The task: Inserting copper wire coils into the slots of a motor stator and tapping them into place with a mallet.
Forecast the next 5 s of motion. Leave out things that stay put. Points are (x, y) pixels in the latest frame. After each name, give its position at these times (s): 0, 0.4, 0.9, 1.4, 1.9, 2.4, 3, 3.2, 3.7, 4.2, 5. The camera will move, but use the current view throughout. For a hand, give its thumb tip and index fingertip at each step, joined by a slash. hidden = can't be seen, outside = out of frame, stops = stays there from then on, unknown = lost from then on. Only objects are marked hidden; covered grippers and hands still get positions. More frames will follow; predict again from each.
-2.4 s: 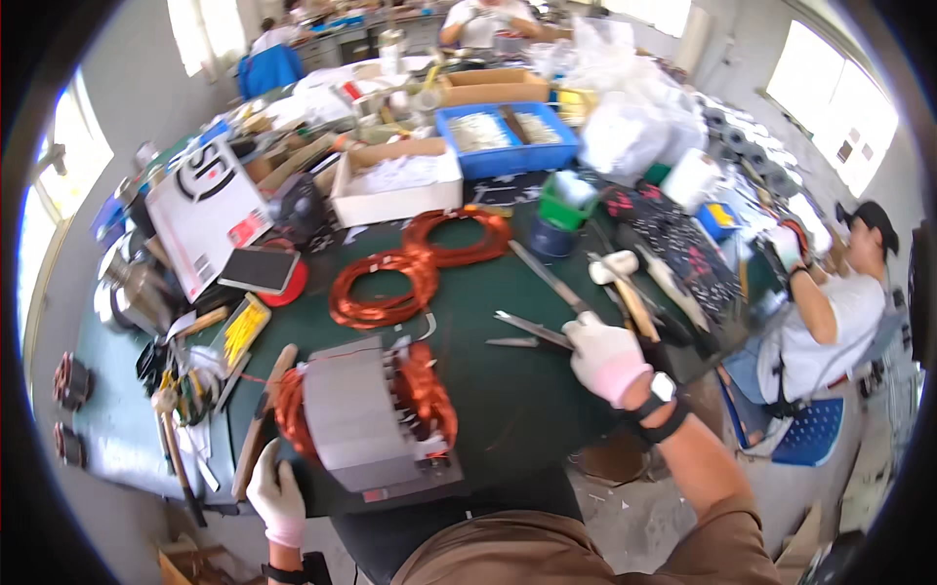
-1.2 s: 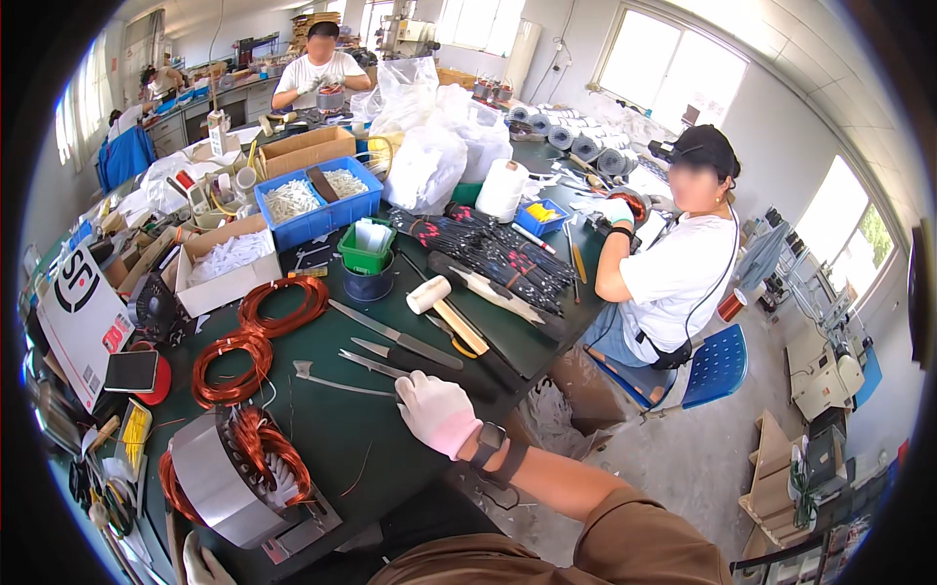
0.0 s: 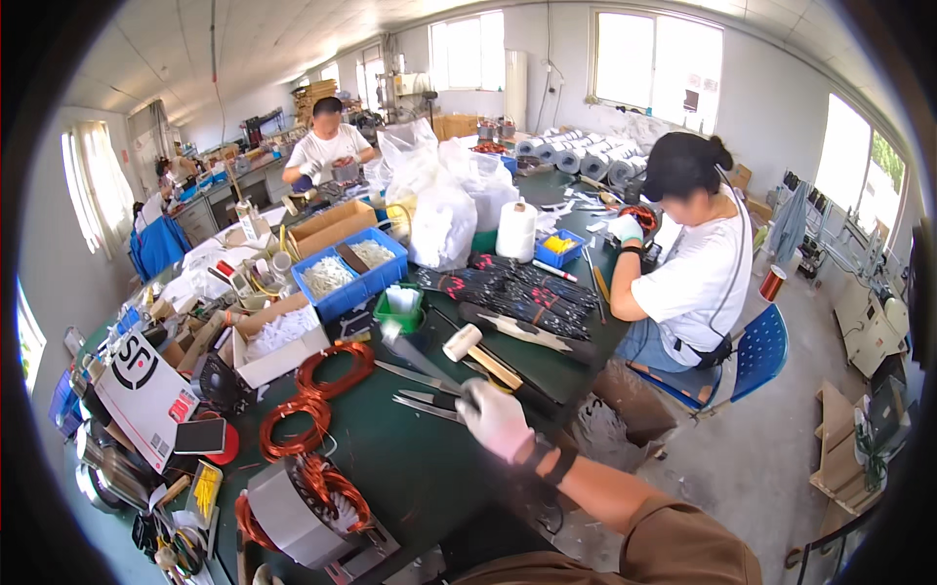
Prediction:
steel motor stator with copper windings: (300, 509) (300, 509) (307, 511) (323, 485) (327, 485) (314, 498) (290, 501) (290, 505) (322, 493) stops
black-handled metal pressing tool with hooked tip: (436, 373) (408, 415) (449, 418) hidden hidden hidden (375, 473) (380, 468) hidden hidden hidden
left hand: (272, 574)/(262, 561) (265, 567)/(258, 555) (269, 520)/(272, 480) (305, 509)/(300, 485) (307, 509)/(296, 478) (300, 519)/(290, 490) (261, 506)/(278, 483) (255, 502)/(277, 481) (303, 513)/(294, 481) stops
right hand: (458, 412)/(468, 404) (430, 446)/(439, 437) (481, 438)/(491, 426) (437, 446)/(420, 436) (451, 439)/(435, 432) (413, 451)/(406, 447) (396, 475)/(408, 456) (400, 470)/(416, 446) (417, 450)/(405, 446) (432, 452)/(399, 437) (411, 452)/(389, 438)

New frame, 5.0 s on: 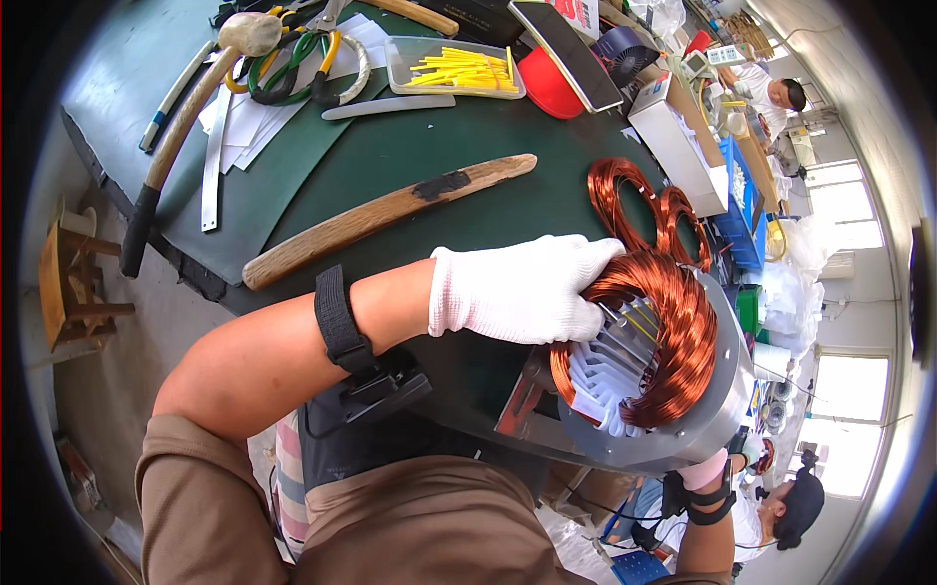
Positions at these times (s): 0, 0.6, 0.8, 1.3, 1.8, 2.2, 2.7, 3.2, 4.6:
steel motor stator with copper windings: (659, 363) (658, 364) (651, 362) (684, 368) (672, 369) stops
black-handled metal pressing tool with hooked tip: hidden hidden hidden (684, 401) (703, 420) (703, 420) (703, 420) (703, 420) hidden
left hand: (592, 320)/(607, 267) (589, 319)/(600, 283) (589, 319)/(614, 281) (563, 266)/(569, 223) (501, 286)/(544, 210) (457, 62)/(449, 51) (432, 63)/(426, 59) (586, 505)/(611, 477) (592, 309)/(573, 293)
right hand: (660, 397)/(670, 367) (683, 425)/(690, 401) (681, 419)/(687, 401) (656, 407)/(678, 410) (646, 444)/(675, 427) (614, 415)/(621, 415) (621, 413)/(625, 415) (609, 516)/(653, 502) (688, 432)/(702, 401)

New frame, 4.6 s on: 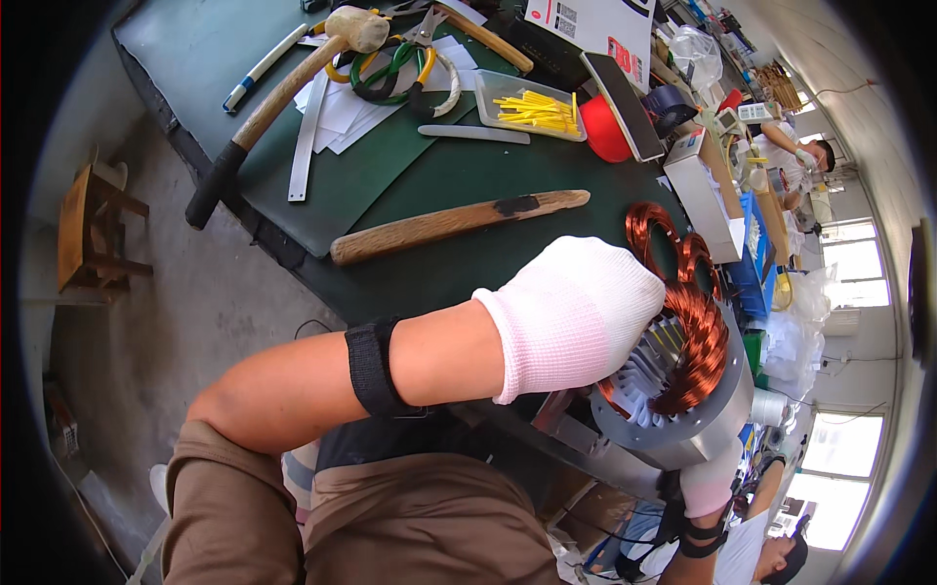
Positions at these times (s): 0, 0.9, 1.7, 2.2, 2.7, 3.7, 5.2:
steel motor stator with copper windings: (681, 377) (681, 377) (681, 377) (681, 377) (681, 377) (646, 375) (719, 384)
flat grey plastic strip: (473, 133) (473, 133) (473, 133) (486, 103) (580, 288) hidden (508, 162)
left hand: (626, 326)/(612, 312) (558, 277)/(571, 249) (419, 117)/(429, 104) (421, 108)/(439, 84) (539, 286)/(539, 270) (577, 242)/(607, 210) (545, 415)/(556, 389)
right hand: (687, 456)/(702, 428) (675, 415)/(678, 423) (672, 411)/(686, 404) (636, 400)/(649, 394) (732, 424)/(734, 411) (689, 388)/(691, 371) (688, 460)/(688, 464)

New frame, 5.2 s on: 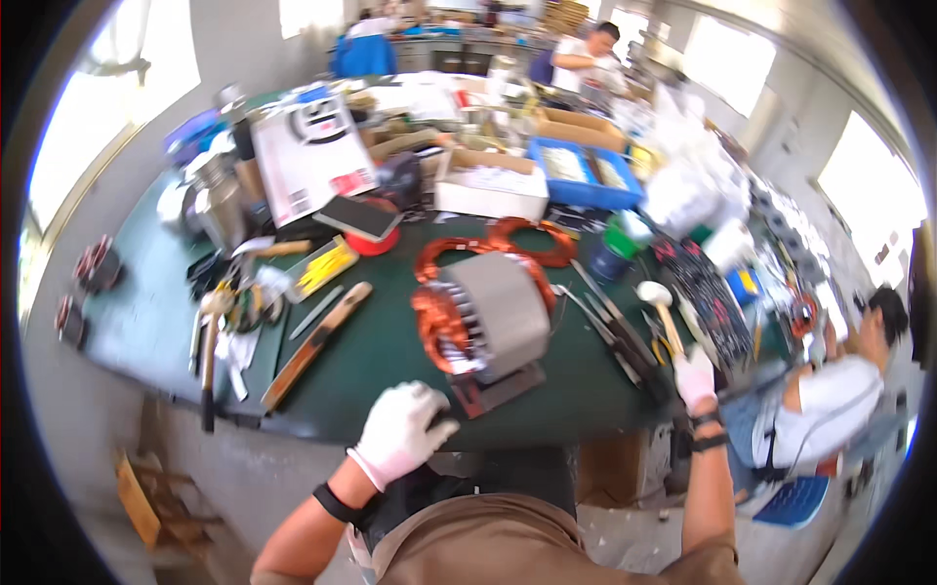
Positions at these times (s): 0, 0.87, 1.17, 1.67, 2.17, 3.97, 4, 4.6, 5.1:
steel motor stator with copper windings: (486, 314) (486, 314) (486, 314) (486, 314) (430, 305) (432, 312) stops
metal stator cradle stand: (498, 389) (498, 389) (498, 389) (498, 389) (467, 380) (450, 390) stops
long wooden stick with black patch: (315, 347) (380, 379) (375, 370) (438, 391) (588, 387) (329, 322) stops
white-headed mallet with wooden handle: (671, 329) (498, 386) (787, 485) (540, 401) (667, 405) (588, 331) (593, 326) (606, 323) (606, 323)
left hand: (442, 427)/(429, 406) (374, 405)/(347, 393) (365, 395)/(338, 385) (499, 456)/(509, 423) (455, 413)/(461, 377) (346, 408)/(338, 392) (361, 411)/(354, 391) (461, 411)/(445, 381) (386, 409)/(370, 382)
right hand: (677, 354)/(683, 355) (502, 437)/(517, 431) (589, 445)/(595, 444) (508, 466)/(507, 437) (626, 459)/(618, 437) (605, 383)/(612, 366) (610, 378)/(616, 363) (564, 398)/(570, 398) (558, 401)/(565, 399)

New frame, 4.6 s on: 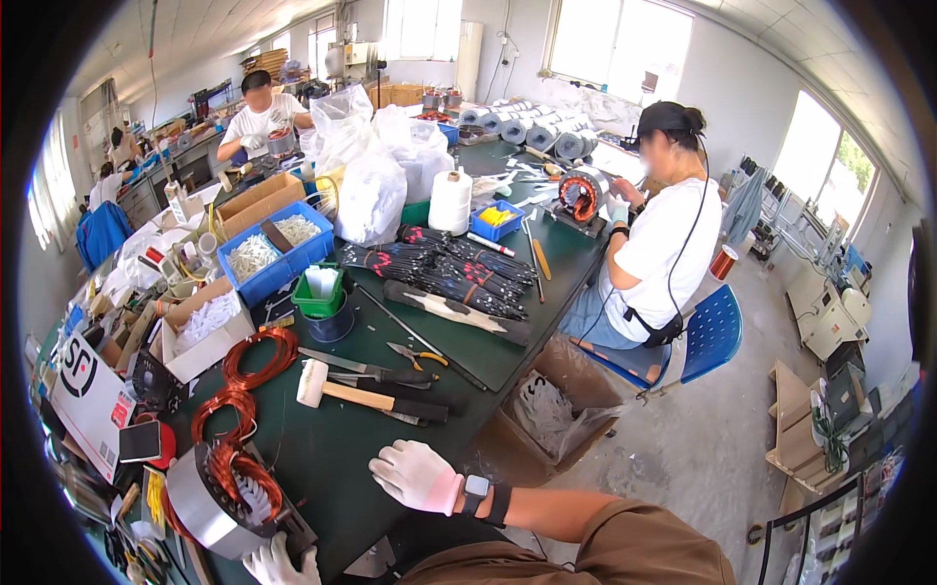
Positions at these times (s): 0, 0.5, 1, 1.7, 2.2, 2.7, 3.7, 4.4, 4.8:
left hand: (312, 546)/(280, 532) (264, 581)/(240, 569) (258, 578)/(238, 570) outside/(244, 581) (267, 583)/(248, 573) (198, 565)/(149, 515) (198, 522)/(180, 481) (225, 537)/(199, 486) (229, 522)/(204, 490)
right hand: (379, 476)/(384, 472) (378, 481)/(382, 475) (380, 486)/(382, 479) (381, 494)/(386, 487) (396, 480)/(402, 478) (314, 508)/(285, 479) (251, 456)/(240, 442) (218, 426)/(232, 423) (270, 490)/(249, 454)

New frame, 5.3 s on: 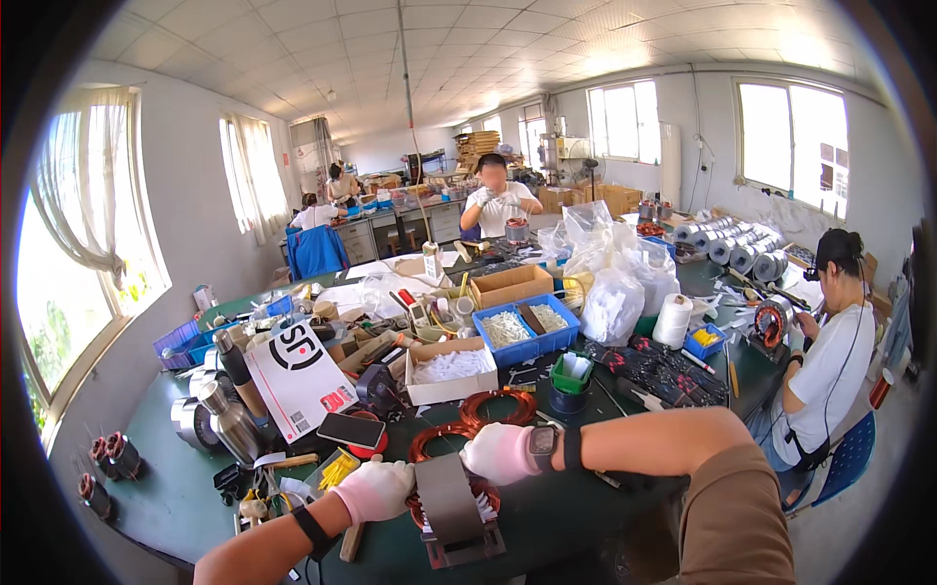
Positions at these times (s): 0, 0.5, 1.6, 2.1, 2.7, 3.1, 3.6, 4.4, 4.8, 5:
steel motor stator with copper windings: (449, 497) (451, 500) (438, 500) (443, 499) (463, 495) (469, 495) (466, 496) (430, 503) (418, 518) (413, 523)
left hand: (409, 502)/(401, 480) (415, 495)/(411, 481) (407, 494)/(405, 473) (409, 493)/(405, 473) (425, 506)/(418, 469) (427, 506)/(419, 469) (422, 506)/(418, 469) (395, 502)/(393, 468) (387, 540)/(383, 527) (382, 549)/(374, 534)
right hand: (492, 473)/(486, 462) (477, 476)/(478, 463) (470, 477)/(464, 461) (472, 478)/(468, 459) (499, 493)/(479, 452) (499, 494)/(481, 452) (497, 492)/(479, 453) (480, 480)/(472, 456) (482, 502)/(488, 494) (481, 504)/(486, 494)

